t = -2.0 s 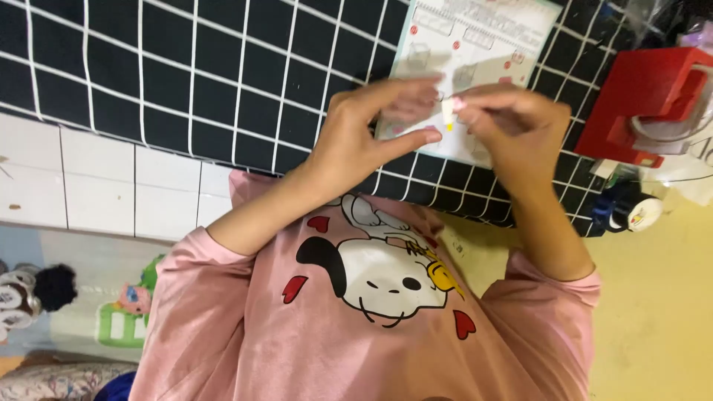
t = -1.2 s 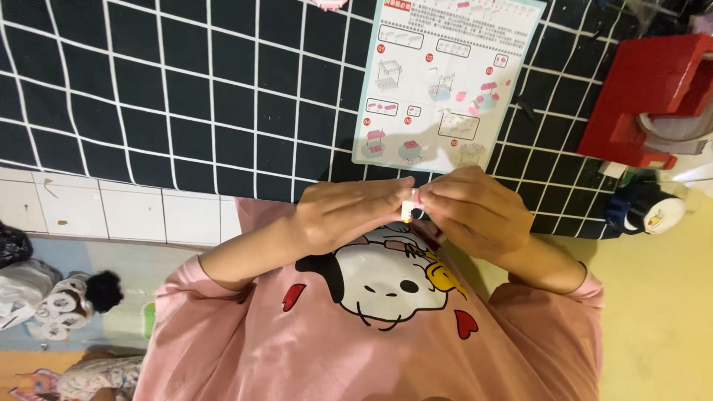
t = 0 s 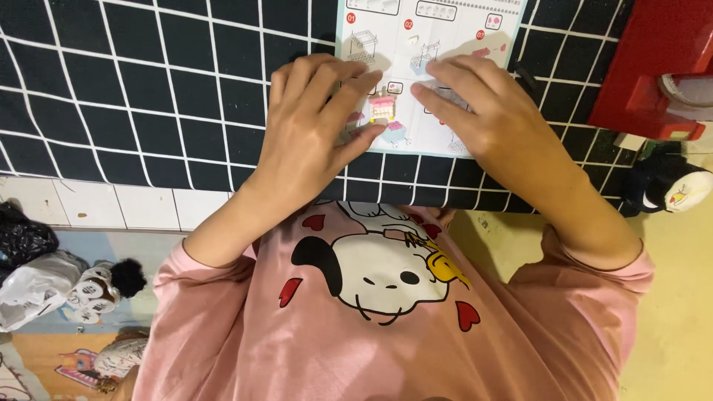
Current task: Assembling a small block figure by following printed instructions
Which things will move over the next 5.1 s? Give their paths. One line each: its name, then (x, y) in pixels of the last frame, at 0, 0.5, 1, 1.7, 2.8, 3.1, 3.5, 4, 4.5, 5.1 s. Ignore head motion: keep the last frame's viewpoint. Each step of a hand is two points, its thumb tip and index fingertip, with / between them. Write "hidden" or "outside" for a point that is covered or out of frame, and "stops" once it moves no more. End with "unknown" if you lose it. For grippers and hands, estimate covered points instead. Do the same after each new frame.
white, pink and yellow block cart: (382, 108) (376, 98) (373, 91) (368, 76) (370, 58) (370, 58) (370, 58) (370, 58) (370, 58) (385, 42)
pink and white block roof piece: outside outside outside outside outside outside (332, 39) (387, 142) (399, 89) (385, 54)
small bunch of loose pink bricks: (490, 50) (490, 49) (502, 42) (524, 54) (524, 54) (524, 54) (524, 54) (524, 54) (524, 54) hidden
left hand: (389, 119)/(374, 75) (375, 108)/(359, 86) (373, 100)/(356, 79) (364, 75)/(347, 66) (276, 4)/outside outside (332, 53)/(328, 38) (387, 151)/(382, 145) (363, 81)/(366, 35) (389, 68)/(375, 28)
right hand: (444, 101)/(420, 88) (486, 80)/(472, 64) (512, 54)/(504, 45) (442, 102)/(445, 73) (434, 103)/(442, 55) (434, 101)/(443, 63) (440, 92)/(444, 71) (409, 148)/(412, 173) (406, 99)/(414, 87) (396, 53)/(403, 45)

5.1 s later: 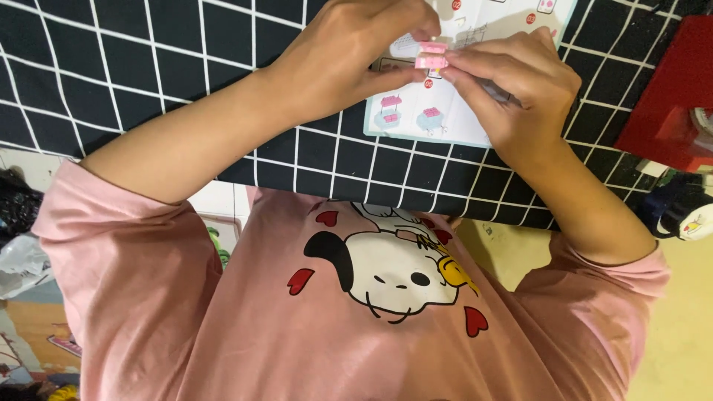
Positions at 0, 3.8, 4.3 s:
white, pink and yellow block cart: (432, 50) hidden (456, 55)
pink and white block roof piece: (431, 62) (452, 53) outside
left hand: (432, 77)/(426, 36) (462, 72)/(474, 46) (425, 8)/outside
right hand: (441, 62)/(450, 56) (469, 48)/(473, 46) (594, 35)/(584, 22)

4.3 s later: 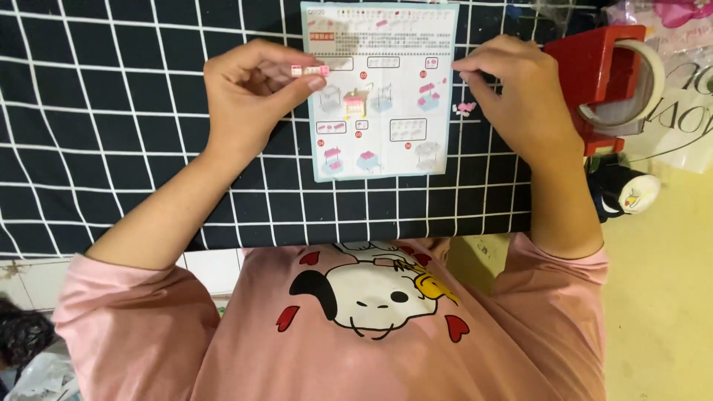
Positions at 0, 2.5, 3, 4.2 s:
pink and white block roof piece: (310, 70) (327, 93) (327, 87) (324, 84)
small bunch of loose pink bricks: (466, 108) (466, 108) (466, 108) (440, 54)
left hand: (324, 81)/(312, 60) (336, 105)/(335, 90) (337, 98)/(333, 83) (334, 95)/(331, 77)

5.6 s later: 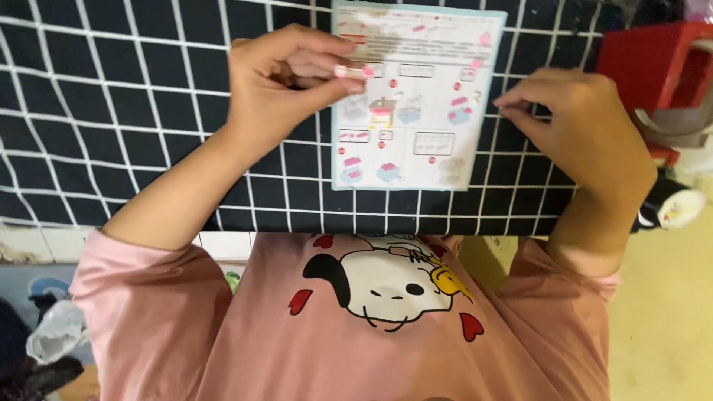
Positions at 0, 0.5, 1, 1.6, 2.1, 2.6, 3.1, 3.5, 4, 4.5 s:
pink and white block roof piece: (353, 71) (358, 86) (364, 101) (370, 100) (385, 125) (398, 124) (401, 120) (388, 106) (372, 81) (369, 85)
tiny white brick: (478, 95) (478, 95) (448, 118) (422, 109) hidden hidden hidden (436, 116) (461, 80) (429, 90)
left hand: (365, 93)/(351, 52) (368, 109)/(346, 66) (366, 112)/(356, 91) (381, 122)/(369, 79) (390, 124)/(402, 106) (398, 137)/(401, 123) (397, 129)/(398, 121) (385, 118)/(386, 106) (374, 98)/(375, 76) (373, 94)/(377, 77)
right hand: (500, 112)/(498, 101) (491, 91)/(489, 91) (451, 121)/(454, 117) (423, 107)/(422, 110) (394, 124)/(387, 121) (413, 120)/(412, 115) (408, 116)/(409, 118) (440, 115)/(440, 116) (461, 83)/(462, 77) (436, 90)/(433, 94)

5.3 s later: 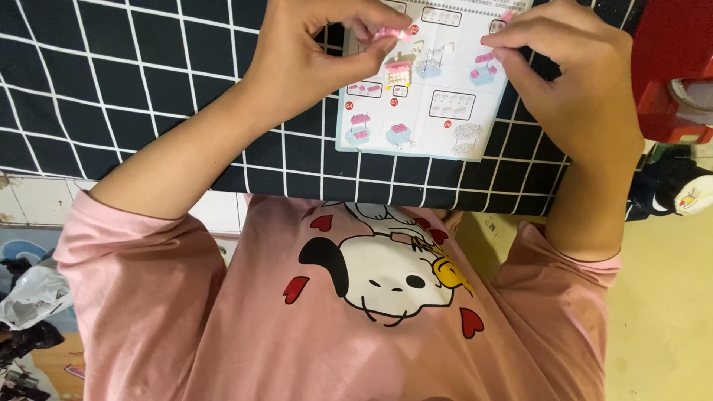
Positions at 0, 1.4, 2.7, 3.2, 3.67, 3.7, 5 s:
pink and white block roof piece: (391, 35) (404, 43) (427, 78) (421, 89) (416, 101) stops
tiny white brick: (482, 41) (476, 74) (441, 86) (435, 95) (429, 106) stops
left hand: (398, 44)/(406, 24) (408, 56)/(410, 37) (426, 95)/(432, 71) (423, 101)/(426, 80) (429, 107)/(425, 96) stops
right hand: (498, 41)/(490, 41) (478, 68)/(482, 78) (439, 92)/(444, 82) (433, 97)/(438, 88) (421, 113)/(433, 100) (421, 115)/(434, 102) (423, 110)/(426, 105)

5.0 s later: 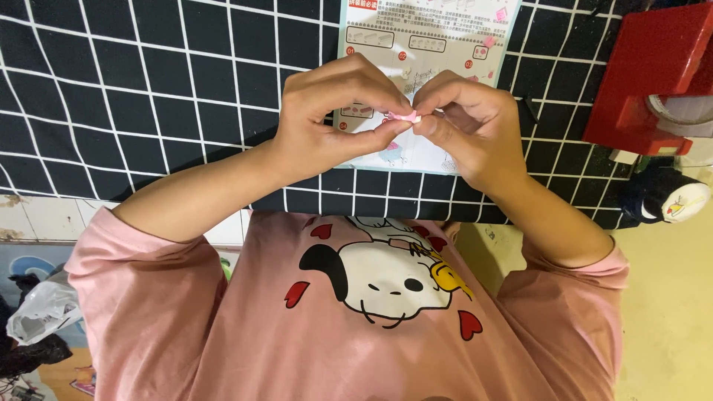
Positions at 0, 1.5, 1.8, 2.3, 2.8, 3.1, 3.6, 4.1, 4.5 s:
pink and white block roof piece: (403, 116) (413, 114) (411, 119) (384, 71) (359, 23) (363, 26) (397, 77) (403, 97) (403, 103)
tiny white brick: (417, 119) hidden hidden (388, 62) (361, 11) (365, 19) hidden hidden hidden
tiny white brick: (409, 68) (409, 68) (409, 68) (409, 68) (409, 68) (403, 71) (413, 79) (404, 97) (404, 107)
left hand: (415, 121)/(409, 114) (412, 130)/(412, 113) (409, 131)/(409, 118) (388, 75)/(389, 55) (355, 22)/(363, 5) (363, 31)/(371, 7) (393, 88)/(398, 66) (394, 104)/(400, 89) (394, 106)/(402, 98)
right hand: (414, 122)/(416, 118) (417, 117)/(420, 115) (413, 122)/(415, 114) (452, 71)/(444, 63) (416, 77)/(409, 75) (409, 78)/(409, 80) (415, 82)/(414, 75) (410, 93)/(413, 91) (409, 103)/(413, 97)

